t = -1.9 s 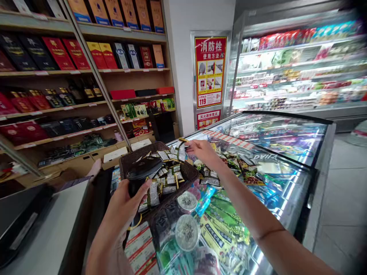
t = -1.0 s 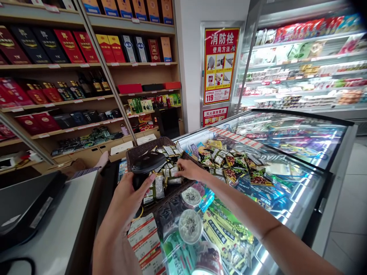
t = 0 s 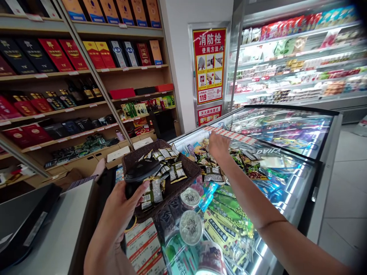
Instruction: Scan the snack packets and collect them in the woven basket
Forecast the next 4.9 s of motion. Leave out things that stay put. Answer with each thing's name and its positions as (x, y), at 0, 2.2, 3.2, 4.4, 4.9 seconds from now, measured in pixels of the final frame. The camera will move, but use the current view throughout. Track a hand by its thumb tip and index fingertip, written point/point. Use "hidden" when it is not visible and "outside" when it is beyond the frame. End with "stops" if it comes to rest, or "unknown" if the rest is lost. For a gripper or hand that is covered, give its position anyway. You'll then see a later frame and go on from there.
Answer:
black handheld barcode scanner: (141, 173) (142, 173) (145, 173) (132, 174) (137, 173)
left hand: (150, 183)/(142, 188) (151, 181)/(144, 185) (155, 186)/(145, 190) (143, 180)/(136, 184) (147, 183)/(140, 188)
right hand: (213, 139)/(211, 137) (195, 148)/(196, 146) (176, 169)/(177, 168) (198, 146)/(198, 147) (161, 186)/(158, 190)

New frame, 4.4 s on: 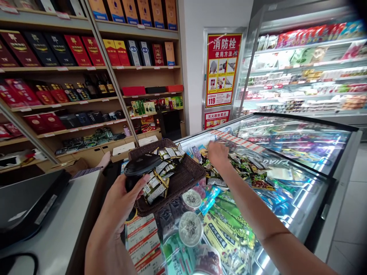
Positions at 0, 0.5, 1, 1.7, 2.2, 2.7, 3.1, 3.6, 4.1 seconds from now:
black handheld barcode scanner: (141, 167) (145, 167) (156, 171) (156, 170) (151, 169) (155, 170) (163, 170) (157, 168) (148, 167)
black and gold snack packet: (156, 192) (157, 194) (183, 159) (214, 139) hidden hidden hidden hidden hidden
black and gold snack packet: hidden hidden hidden hidden (164, 178) (181, 168) (190, 158) hidden hidden
left hand: (151, 174)/(143, 177) (155, 177)/(146, 181) (163, 178)/(155, 183) (164, 180)/(154, 183) (158, 176)/(151, 181) (163, 179)/(156, 181) (171, 180)/(162, 184) (164, 177)/(157, 179) (156, 172)/(149, 179)
right hand: (205, 148)/(205, 148) (165, 182)/(162, 186) (188, 153)/(187, 152) (218, 141)/(214, 137) (170, 173)/(169, 178) (182, 160)/(180, 160) (193, 148)/(192, 145) (218, 142)/(218, 136) (179, 165)/(179, 162)

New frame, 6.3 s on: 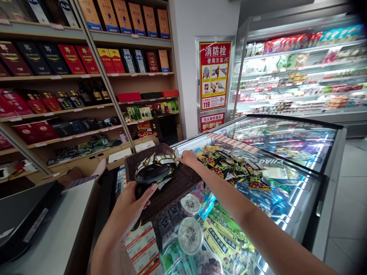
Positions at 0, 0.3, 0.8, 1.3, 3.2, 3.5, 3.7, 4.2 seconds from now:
black handheld barcode scanner: (152, 175) (152, 176) (167, 175) (140, 175) (142, 172) (130, 174) (133, 175) (150, 176)
black and gold snack packet: (177, 156) (183, 159) (187, 159) hidden hidden hidden hidden hidden
black and gold snack packet: hidden hidden hidden hidden hidden hidden (162, 162) (185, 161)
left hand: (158, 184)/(151, 189) (160, 185)/(152, 190) (174, 185)/(165, 188) (150, 182)/(143, 187) (151, 180)/(144, 184) (142, 182)/(134, 187) (145, 182)/(137, 188) (159, 184)/(153, 189)
right hand: (179, 159)/(184, 158) (188, 155)/(189, 154) (192, 153)/(195, 152) (215, 147)/(215, 147) unknown

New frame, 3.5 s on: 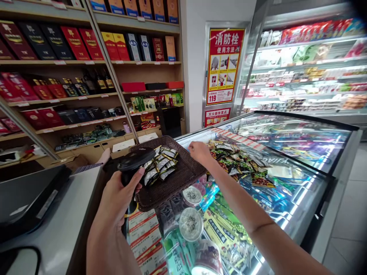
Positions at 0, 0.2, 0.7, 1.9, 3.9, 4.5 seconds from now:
black handheld barcode scanner: (135, 161) (138, 162) (155, 164) hidden (136, 164) (159, 163)
black and gold snack packet: hidden (165, 152) (189, 153) hidden hidden hidden
black and gold snack packet: hidden hidden hidden hidden (153, 171) (177, 149)
left hand: (147, 169)/(138, 175) (150, 169)/(142, 175) (164, 172)/(157, 178) unknown
right hand: (189, 147)/(190, 149) (164, 158)/(171, 160) (193, 146)/(199, 146) (156, 167)/(155, 166) (155, 168)/(152, 173) (180, 142)/(178, 148)

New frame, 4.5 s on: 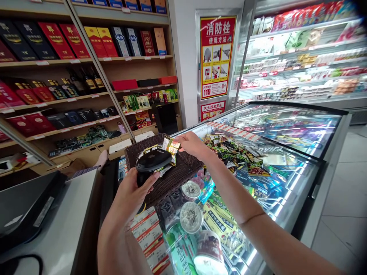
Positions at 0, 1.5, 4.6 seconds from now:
black handheld barcode scanner: (153, 162) (139, 164) (143, 164)
left hand: (162, 175)/(154, 175) (149, 171)/(141, 178) (153, 169)/(144, 174)

